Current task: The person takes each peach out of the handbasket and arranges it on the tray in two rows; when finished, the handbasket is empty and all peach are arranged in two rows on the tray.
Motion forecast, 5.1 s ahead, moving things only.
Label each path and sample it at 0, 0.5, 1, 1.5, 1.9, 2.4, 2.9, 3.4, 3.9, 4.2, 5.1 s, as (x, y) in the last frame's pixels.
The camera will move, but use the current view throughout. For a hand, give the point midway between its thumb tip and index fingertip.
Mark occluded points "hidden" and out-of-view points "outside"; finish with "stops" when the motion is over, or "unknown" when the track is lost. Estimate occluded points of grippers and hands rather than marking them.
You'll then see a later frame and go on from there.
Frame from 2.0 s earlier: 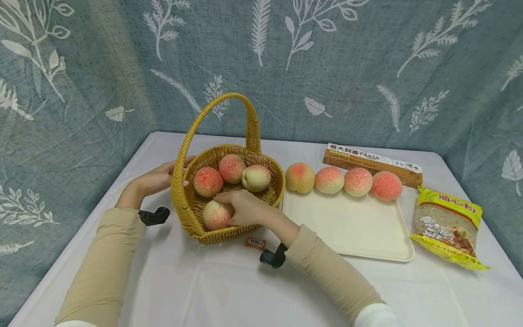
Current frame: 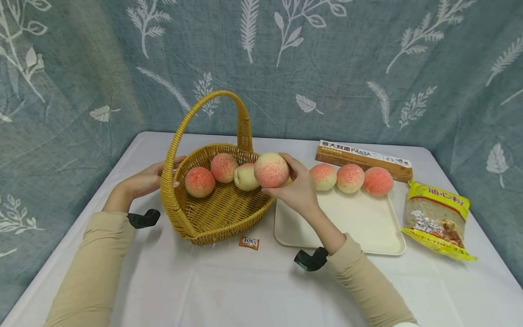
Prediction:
pink and cream speckled peach: (271, 171) (289, 174) (295, 184) (293, 199) (291, 199) stops
right hand: (260, 171) (279, 174) (284, 184) (282, 194) (278, 194) (280, 192) (281, 184) (262, 173) (243, 171) (239, 172) (236, 177)

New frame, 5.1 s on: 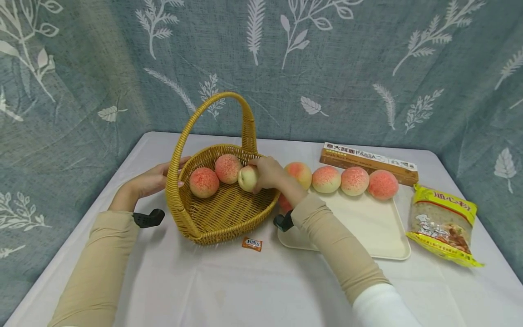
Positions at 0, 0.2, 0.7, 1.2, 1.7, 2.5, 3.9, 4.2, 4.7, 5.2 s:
pale yellow peach with pink blush: (251, 179) (250, 179) (250, 173) (271, 169) (303, 174) (331, 187) (325, 200) stops
right hand: (240, 178) (239, 177) (240, 171) (262, 167) (294, 173) (322, 184) (315, 196) (316, 195) (319, 191) (300, 178)

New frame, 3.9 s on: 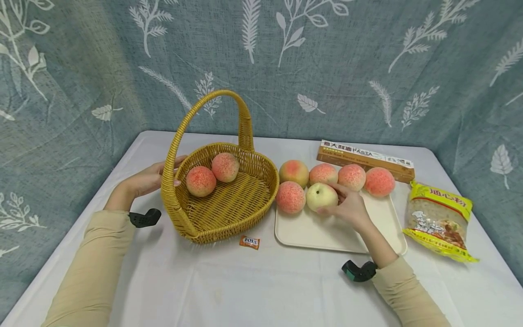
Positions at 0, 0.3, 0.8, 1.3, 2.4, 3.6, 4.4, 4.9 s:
right hand: (312, 195) (313, 193) (316, 190) (297, 177) (213, 160) (188, 170) (195, 186) (186, 175)

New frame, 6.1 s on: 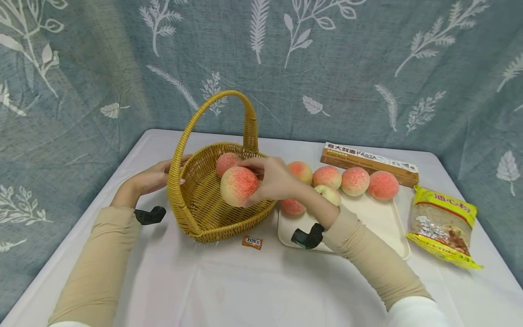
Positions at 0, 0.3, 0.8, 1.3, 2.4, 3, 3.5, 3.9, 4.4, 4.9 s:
red and yellow speckled peach: (239, 186) (260, 195) (302, 200) (335, 199) (366, 204) (360, 216) (354, 213) stops
right hand: (232, 184) (253, 192) (294, 198) (325, 196) (354, 200) (348, 212) (343, 209) (344, 204) (327, 179) (282, 165)

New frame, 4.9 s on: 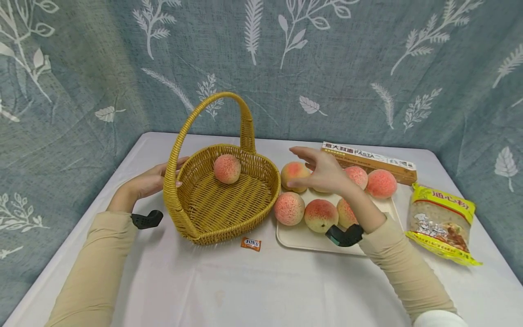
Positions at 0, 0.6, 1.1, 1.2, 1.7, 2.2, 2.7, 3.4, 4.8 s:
rosy pink peach: (227, 169) (227, 169) (227, 169) (227, 169) (227, 169) (226, 169) (227, 170) (227, 168) (272, 175)
right hand: (279, 166) (237, 157) (217, 149) (215, 149) (212, 154) (210, 160) (214, 164) (214, 163) (262, 171)

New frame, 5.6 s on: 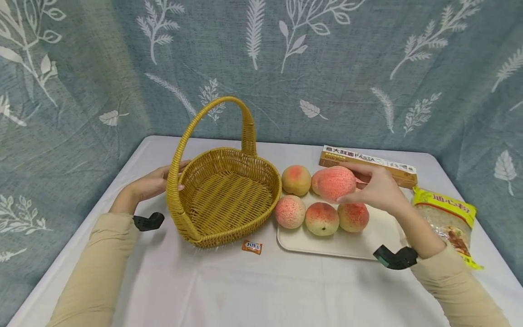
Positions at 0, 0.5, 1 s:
rosy pink peach: (337, 184) (373, 187) (391, 199)
right hand: (325, 181) (360, 182) (379, 194)

